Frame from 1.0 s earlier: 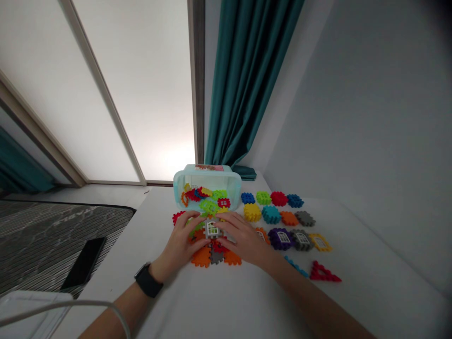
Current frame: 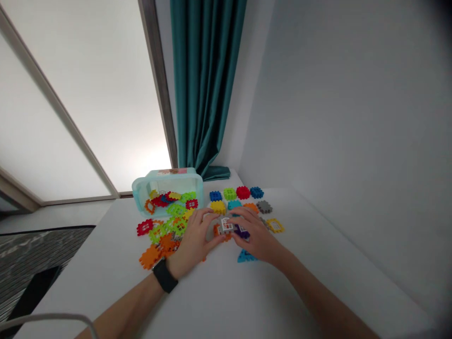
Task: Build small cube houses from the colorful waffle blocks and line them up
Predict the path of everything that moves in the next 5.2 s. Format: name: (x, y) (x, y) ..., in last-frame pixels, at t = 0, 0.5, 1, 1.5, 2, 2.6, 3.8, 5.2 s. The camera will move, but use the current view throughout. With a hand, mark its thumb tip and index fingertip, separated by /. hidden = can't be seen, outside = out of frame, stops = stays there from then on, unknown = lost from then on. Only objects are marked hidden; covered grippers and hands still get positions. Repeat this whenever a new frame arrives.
grey waffle block with white window: (226, 224) (261, 222) (259, 223) (259, 224) (259, 224) (260, 224) (255, 227) (255, 227)
left hand: (223, 237)/(220, 219) (236, 224)/(238, 212) stops
right hand: (234, 233)/(227, 225) (269, 228)/(263, 220) (268, 231)/(262, 223) (269, 232)/(262, 225) (268, 233)/(263, 225) (266, 233)/(262, 223) (195, 239)/(187, 235) (181, 256)/(171, 253)

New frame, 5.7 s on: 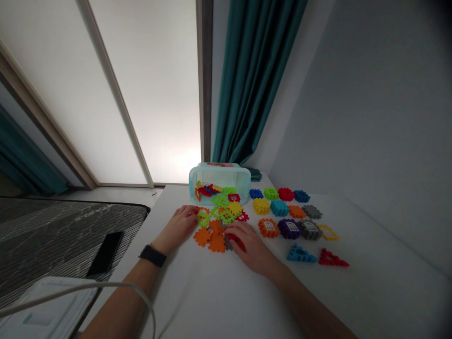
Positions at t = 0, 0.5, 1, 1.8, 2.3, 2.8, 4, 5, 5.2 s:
lime green window waffle block: (203, 218) (222, 222) (228, 226) (230, 235) (226, 229) (225, 227) (226, 227) (231, 235) (231, 233)
left hand: (195, 223)/(198, 225) (213, 229)/(216, 230) (219, 233)/(224, 234) (222, 237)/(223, 229) (222, 240)/(221, 223) (221, 237)/(220, 221) (220, 236)/(221, 220) (227, 231)/(221, 247) (227, 231)/(223, 243)
right hand: (234, 241)/(224, 236) (234, 238)/(226, 224) (232, 237)/(227, 228) (237, 228)/(229, 227) (238, 233)/(231, 219) (235, 239)/(227, 225) (239, 237)/(231, 230) (238, 226)/(236, 234) (238, 228)/(236, 231)

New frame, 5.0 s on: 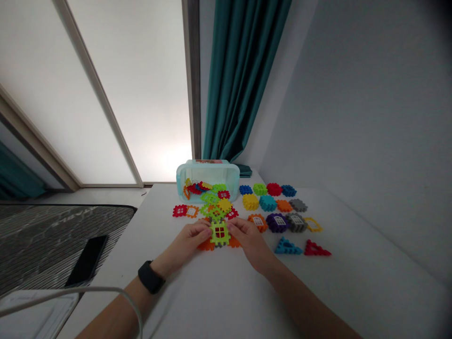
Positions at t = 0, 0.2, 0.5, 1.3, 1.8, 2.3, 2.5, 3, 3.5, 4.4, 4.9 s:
lime green window waffle block: (220, 233) (220, 230) (218, 226) (217, 228) (220, 227) (243, 215) (254, 209) (268, 185) (263, 185) stops
left hand: (214, 229)/(209, 246) (215, 229)/(211, 242) (212, 232)/(212, 225) (207, 238)/(212, 221) (209, 237)/(214, 219) (231, 227)/(235, 209) (242, 221)/(246, 204) (248, 210)/(251, 203) (246, 209)/(251, 204) stops
right hand: (225, 223)/(224, 231) (227, 225)/(225, 228) (229, 232)/(223, 230) (222, 238)/(220, 233) (225, 237)/(220, 230) (247, 226)/(240, 217) (259, 219)/(251, 211) (273, 195)/(269, 188) (267, 191)/(264, 185) stops

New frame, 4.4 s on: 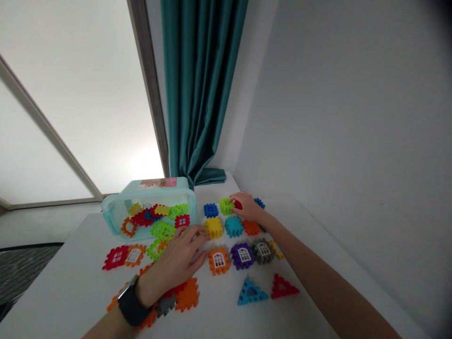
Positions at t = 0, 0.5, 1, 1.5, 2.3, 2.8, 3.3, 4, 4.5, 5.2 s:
lime green window waffle block: (163, 230) (163, 230) (163, 230) hidden hidden (161, 232) (169, 241) (195, 240) (193, 240) (187, 235)
left hand: (203, 252)/(211, 243) (203, 252)/(211, 243) (201, 251)/(208, 243) (169, 240)/(175, 229) (156, 241)/(167, 230) (158, 243)/(165, 229) (170, 252)/(177, 236) (168, 251)/(177, 230) (186, 254)/(187, 234) (180, 246)/(182, 225)
right hand: (233, 210)/(229, 205) (233, 211)/(229, 205) (232, 213)/(228, 208) (212, 241)/(204, 235) (193, 256)/(186, 251) (195, 255)/(188, 250) (195, 252)/(186, 242) (196, 244)/(189, 239) (197, 240)/(192, 229) (201, 246)/(193, 238)

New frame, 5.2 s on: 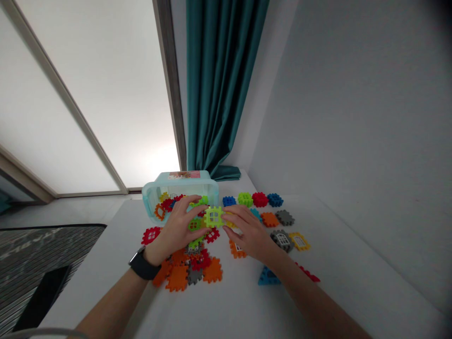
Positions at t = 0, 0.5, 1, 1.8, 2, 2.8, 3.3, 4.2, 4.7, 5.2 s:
lime green window waffle block: (214, 218) (215, 218) (216, 220) (218, 221) (222, 222) (217, 221) (220, 219) (224, 219) (248, 197) (246, 196)
left hand: (207, 227)/(209, 209) (208, 227)/(210, 210) (209, 230)/(211, 214) (208, 219)/(212, 216) (215, 236)/(215, 212) (210, 228)/(214, 219) (213, 233)/(214, 211) (214, 231)/(215, 213) (210, 229)/(216, 222) (210, 230)/(215, 223)
right hand: (226, 227)/(220, 220) (226, 227)/(220, 224) (227, 226)/(218, 224) (226, 218)/(221, 215) (226, 216)/(223, 215) (229, 226)/(219, 223) (225, 218)/(220, 216) (230, 228)/(220, 219) (253, 204)/(248, 194) (252, 201)/(247, 194)

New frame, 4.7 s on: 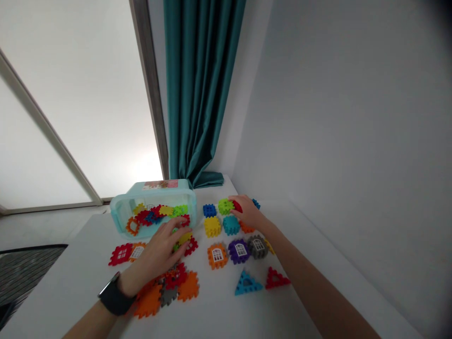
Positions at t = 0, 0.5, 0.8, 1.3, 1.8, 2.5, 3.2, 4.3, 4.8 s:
lime green window waffle block: hidden hidden hidden hidden hidden (170, 242) (170, 242) (179, 232) (187, 235)
left hand: (185, 242)/(192, 234) (186, 243)/(192, 234) (185, 244)/(192, 236) (185, 245)/(192, 236) (185, 245)/(192, 236) (175, 239)/(178, 234) (164, 243)/(173, 236) (173, 244)/(181, 225) (182, 250)/(186, 224)
right hand: (232, 211)/(227, 202) (231, 208)/(227, 201) (230, 209)/(226, 202) (230, 209)/(226, 202) (230, 210)/(226, 202) (203, 240)/(195, 230) (188, 252)/(182, 247) (194, 239)/(188, 238) (201, 239)/(192, 243)

